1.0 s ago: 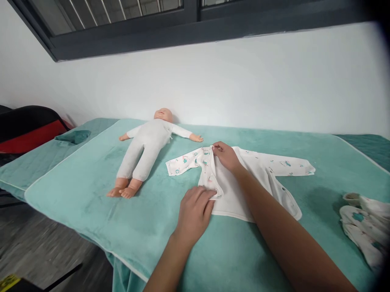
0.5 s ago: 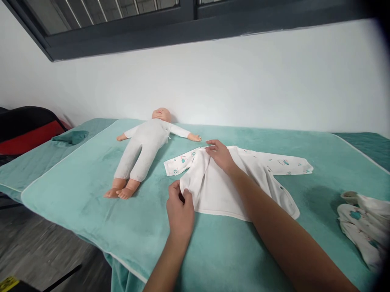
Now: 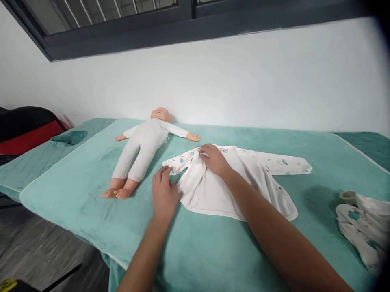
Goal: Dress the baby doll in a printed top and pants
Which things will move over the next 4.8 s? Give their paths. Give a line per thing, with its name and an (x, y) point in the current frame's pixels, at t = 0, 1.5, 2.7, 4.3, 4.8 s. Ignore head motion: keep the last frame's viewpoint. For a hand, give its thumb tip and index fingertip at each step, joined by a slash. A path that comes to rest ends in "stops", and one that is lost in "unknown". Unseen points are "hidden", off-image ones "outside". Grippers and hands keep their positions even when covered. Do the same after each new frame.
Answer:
baby doll: (147, 139) (147, 139) (141, 138) (236, 175) (252, 179)
printed baby top: (229, 182) (227, 180) (227, 186) (227, 186) (218, 181)
left hand: (172, 184)/(175, 169) (190, 190)/(196, 180) (131, 145)/(138, 142) (217, 179)/(215, 172) (202, 162)/(201, 161)
right hand: (203, 155)/(199, 154) (199, 153)/(203, 145) (155, 120)/(158, 121) (193, 156)/(195, 152) (207, 148)/(206, 144)

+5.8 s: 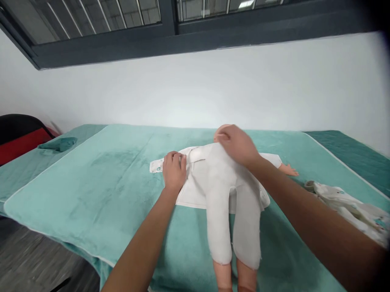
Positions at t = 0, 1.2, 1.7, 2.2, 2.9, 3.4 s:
baby doll: (230, 175) (213, 175) (213, 175) (213, 175) (217, 172) (220, 169)
printed baby top: (206, 180) (213, 177) (213, 177) (212, 176) (209, 175) (216, 173)
left hand: (184, 157)/(183, 157) (191, 149)/(188, 148) (200, 140)/(197, 142) (195, 169)/(190, 170) (209, 148)/(205, 146) (219, 138)/(221, 138)
right hand: (219, 137)/(217, 136) (234, 162)/(234, 150) (234, 162)/(233, 149) (234, 162)/(233, 149) (234, 163)/(234, 150) (248, 154)/(244, 152)

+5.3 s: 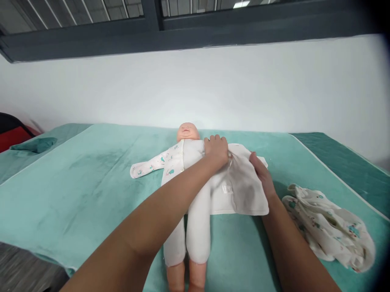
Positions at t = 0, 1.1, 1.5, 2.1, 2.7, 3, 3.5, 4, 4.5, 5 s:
baby doll: (189, 172) (188, 182) (188, 182) (188, 182) (192, 161) (187, 161) (176, 204) stops
printed baby top: (213, 175) (183, 175) (180, 176) (186, 175) (194, 155) (192, 155) (189, 165) stops
printed baby pants: (329, 226) (329, 226) (329, 226) (329, 226) (329, 226) (329, 226) (329, 226) (309, 212) (205, 220) (127, 267)
left hand: (225, 155)/(223, 144) (160, 166)/(163, 154) (138, 166)/(140, 156) (153, 174)/(158, 168) (176, 148)/(177, 147) (174, 161)/(176, 159) (175, 183)/(174, 169) (169, 189)/(171, 177) (200, 245)/(189, 187) (45, 238)/(85, 190)
right hand: (251, 153)/(237, 152) (214, 206)/(216, 194) (206, 214)/(205, 215) (215, 162)/(211, 162) (218, 141)/(210, 144) (221, 152)/(221, 155) (262, 231)/(261, 216) (312, 235)/(327, 218) (238, 212)/(221, 194) (188, 247)/(195, 246)

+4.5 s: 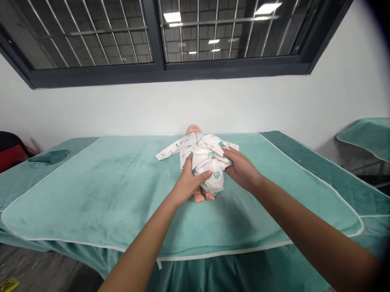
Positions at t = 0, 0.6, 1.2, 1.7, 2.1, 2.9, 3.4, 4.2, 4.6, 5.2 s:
printed baby pants: (209, 162) (183, 168) (174, 160) (176, 172) (177, 178) (179, 152) (188, 157) (186, 175) (185, 174) (188, 179)
left hand: (208, 170)/(199, 152) (163, 149)/(166, 141) (167, 111)/(168, 107) unknown
right hand: (221, 148)/(215, 148) (205, 160)/(207, 164) (189, 195)/(186, 176) (192, 155)/(190, 157) (187, 170)/(184, 149) (194, 132)/(201, 134) (200, 135)/(200, 138) (191, 144)/(189, 149) (193, 165)/(188, 165) (195, 151)/(189, 159)

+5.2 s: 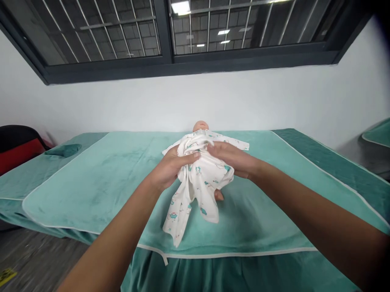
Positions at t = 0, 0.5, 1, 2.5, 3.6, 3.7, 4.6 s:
printed baby pants: (198, 178) (207, 180) (205, 205) (210, 183) (203, 171) stops
left hand: (202, 157)/(204, 147) (210, 166)/(211, 156) (217, 185)/(216, 183) (216, 163)/(220, 162) (205, 149)/(201, 152) (204, 146)/(201, 149) (202, 151)/(204, 155)
right hand: (206, 149)/(199, 157) (216, 145)/(206, 149) (223, 188)/(216, 190) (232, 167)/(227, 170) (208, 157)/(209, 157) (204, 157)/(207, 159) (207, 154)/(203, 149)

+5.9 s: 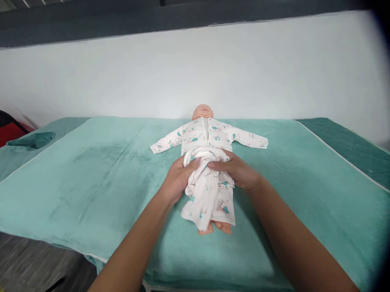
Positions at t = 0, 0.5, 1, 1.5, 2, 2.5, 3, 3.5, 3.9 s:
printed baby pants: (208, 185) (209, 188) (214, 217) (213, 228) (209, 219) (206, 212) (205, 192) (210, 192) (210, 198)
left hand: (201, 161)/(204, 157) (198, 162)/(198, 154) (200, 202)/(193, 190) (187, 242)/(186, 233) (184, 215)/(188, 205) (179, 188)/(183, 193) (183, 158)/(182, 164) (168, 159)/(179, 167) (201, 166)/(196, 154)
right hand: (209, 165)/(202, 157) (203, 173)/(194, 160) (203, 191)/(202, 186) (206, 205)/(207, 201) (202, 202)/(200, 194) (206, 201)/(202, 193) (205, 180)/(199, 178) (212, 171)/(210, 163) (210, 163)/(217, 158)

